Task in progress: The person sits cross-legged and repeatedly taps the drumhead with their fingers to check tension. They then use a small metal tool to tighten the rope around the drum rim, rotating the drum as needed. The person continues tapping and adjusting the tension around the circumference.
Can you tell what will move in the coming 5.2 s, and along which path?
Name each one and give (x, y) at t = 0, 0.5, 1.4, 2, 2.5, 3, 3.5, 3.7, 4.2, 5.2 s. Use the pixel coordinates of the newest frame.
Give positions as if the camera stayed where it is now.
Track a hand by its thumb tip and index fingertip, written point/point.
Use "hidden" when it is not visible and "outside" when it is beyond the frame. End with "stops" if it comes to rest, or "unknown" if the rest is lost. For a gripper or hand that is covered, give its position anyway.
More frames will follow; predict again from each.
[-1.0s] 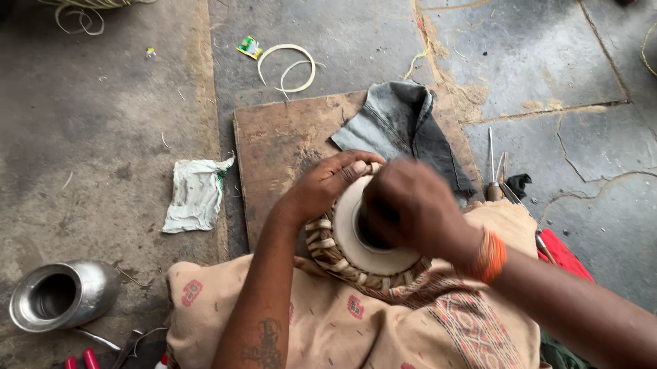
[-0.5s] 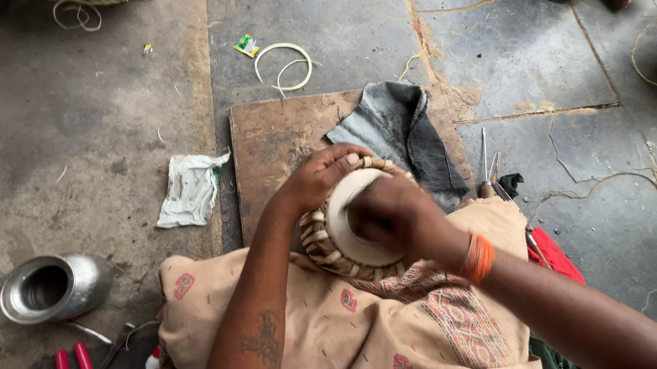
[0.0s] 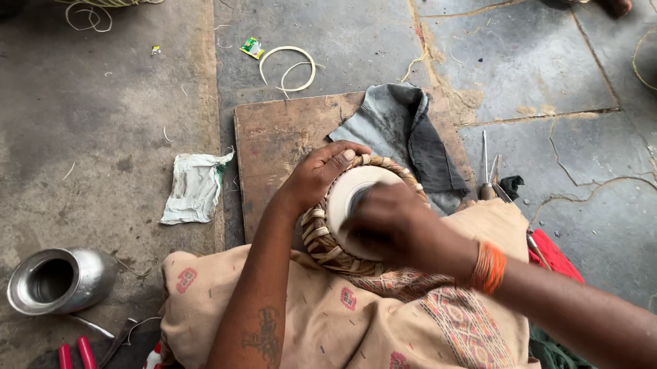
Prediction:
dark polishing stone: (370, 237) (374, 215) hidden hidden (397, 179) hidden hidden hidden hidden hidden
right hand: (358, 238)/(350, 225) (363, 208)/(360, 197) (376, 228)/(366, 217) (370, 243)/(362, 233) (373, 204)/(369, 189) (369, 238)/(363, 221) (373, 211)/(372, 203) (372, 212)/(372, 204) (366, 221)/(368, 212) (368, 228)/(372, 218)

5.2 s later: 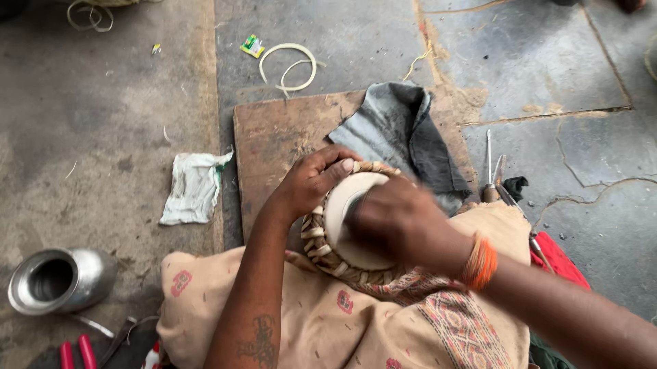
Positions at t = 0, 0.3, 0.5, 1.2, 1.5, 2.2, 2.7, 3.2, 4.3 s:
dark polishing stone: hidden (377, 214) (379, 225) (400, 202) (391, 209) (368, 226) hidden hidden (358, 185)
right hand: (360, 239)/(363, 229) (358, 222)/(362, 214) (354, 229)/(356, 218) (364, 222)/(366, 210) (363, 247)/(357, 234) (357, 230)/(350, 214) (348, 228)/(347, 212) (342, 256)/(329, 229) (344, 201)/(336, 188)

